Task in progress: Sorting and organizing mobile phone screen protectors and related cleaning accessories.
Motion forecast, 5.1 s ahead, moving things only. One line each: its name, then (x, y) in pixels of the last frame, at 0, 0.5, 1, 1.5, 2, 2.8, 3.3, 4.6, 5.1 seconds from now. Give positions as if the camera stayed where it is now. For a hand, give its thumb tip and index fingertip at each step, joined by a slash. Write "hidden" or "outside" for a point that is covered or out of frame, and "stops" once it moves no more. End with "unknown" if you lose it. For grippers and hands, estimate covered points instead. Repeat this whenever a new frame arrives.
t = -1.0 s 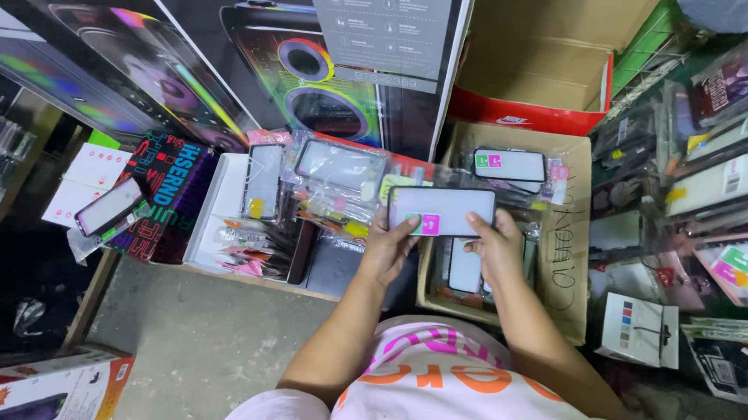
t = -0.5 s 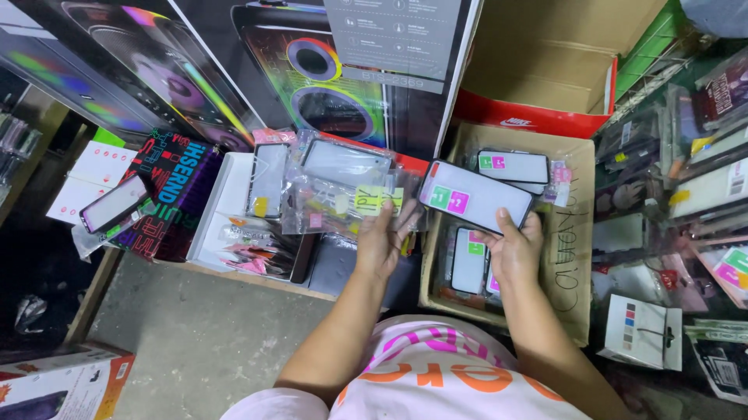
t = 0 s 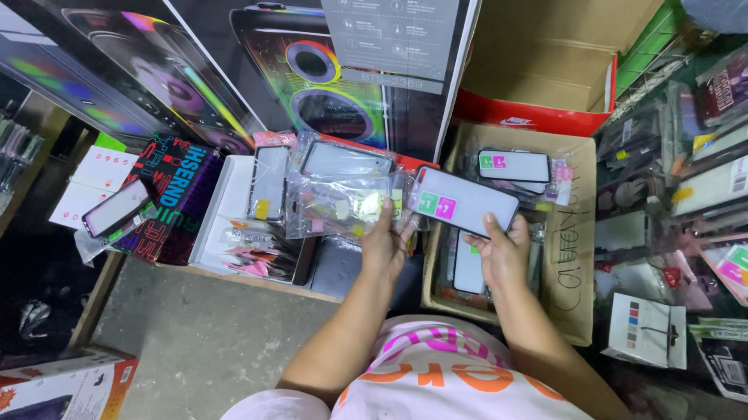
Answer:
black-edged screen protector with green and pink wipes: (463, 202) (425, 207) (412, 215) (419, 199) (413, 191) (432, 200) (428, 199) (428, 192) (398, 203)
clear plastic sleeve with yellow label: (351, 204) (418, 206) (409, 206) (418, 201) (413, 194) (431, 203) (427, 200) (427, 189) (395, 201)
left hand: (385, 202)/(389, 196) (416, 207)/(420, 200) (402, 206)/(417, 200) (420, 214)/(425, 197) (419, 231)/(420, 193) (414, 250)/(419, 204) (419, 237)/(411, 236) (420, 236)/(405, 251) (409, 243)/(402, 243)
right hand: (490, 213)/(497, 210) (459, 219)/(472, 199) (434, 265)/(439, 203) (428, 258)/(442, 204) (443, 266)/(440, 234) (470, 230)/(474, 226) (468, 233)/(472, 229) (461, 235)/(449, 222) (441, 220)/(448, 197)

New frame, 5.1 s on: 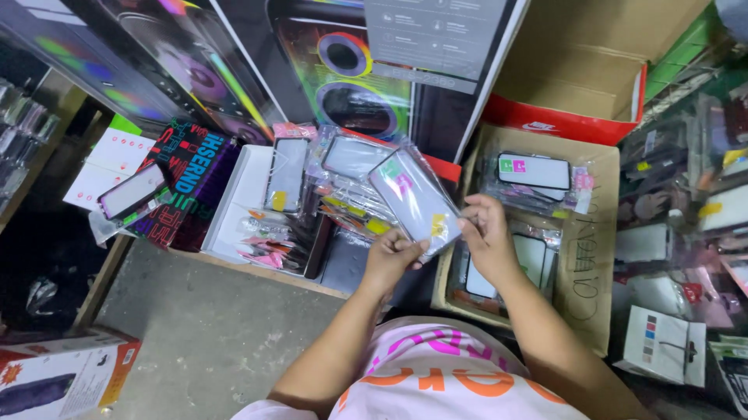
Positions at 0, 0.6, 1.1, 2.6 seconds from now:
black-edged screen protector with green and pink wipes: (415, 202) (366, 164) (354, 158) (354, 158)
clear plastic sleeve with yellow label: (413, 199) (362, 163) (354, 158) (354, 158)
second black-edged screen protector with wipes: (525, 268) (525, 268) (525, 268) (505, 248)
left hand: (426, 243)/(419, 242) (384, 185)/(388, 213) (480, 244)/(479, 240) (494, 250)/(487, 249)
right hand: (461, 222)/(469, 199) (401, 205)/(391, 181) (510, 241)/(519, 222) (505, 264)/(524, 243)

